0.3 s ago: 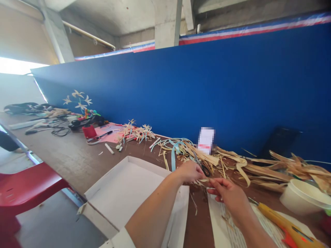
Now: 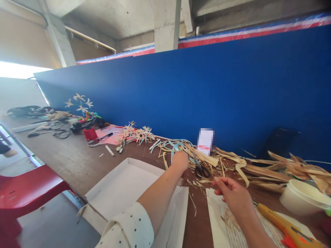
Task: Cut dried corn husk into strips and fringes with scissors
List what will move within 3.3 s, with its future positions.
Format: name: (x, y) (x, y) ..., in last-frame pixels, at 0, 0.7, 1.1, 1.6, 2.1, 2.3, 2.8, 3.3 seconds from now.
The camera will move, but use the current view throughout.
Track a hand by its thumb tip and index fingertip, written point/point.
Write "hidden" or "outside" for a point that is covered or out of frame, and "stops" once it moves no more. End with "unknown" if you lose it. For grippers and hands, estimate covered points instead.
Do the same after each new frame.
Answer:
thin wire stem: hidden hidden hidden hidden (148, 175) (152, 185) (153, 179) (179, 158)
small corn husk piece: (214, 179) (218, 178) (220, 177) (219, 177) (220, 177) (218, 177) (219, 177) (218, 173)
left hand: (185, 160)/(186, 159) (185, 158)/(187, 156) (180, 145)/(181, 144) (159, 146)/(158, 147) (151, 167)/(149, 169) (148, 172)/(148, 175) (156, 174)/(158, 180) (181, 160)/(177, 166)
right hand: (215, 177)/(214, 180) (219, 176)/(217, 179) (220, 175)/(218, 179) (219, 175)/(218, 178) (219, 176)/(218, 178) (218, 175)/(217, 178) (219, 175)/(217, 179) (221, 174)/(219, 174)

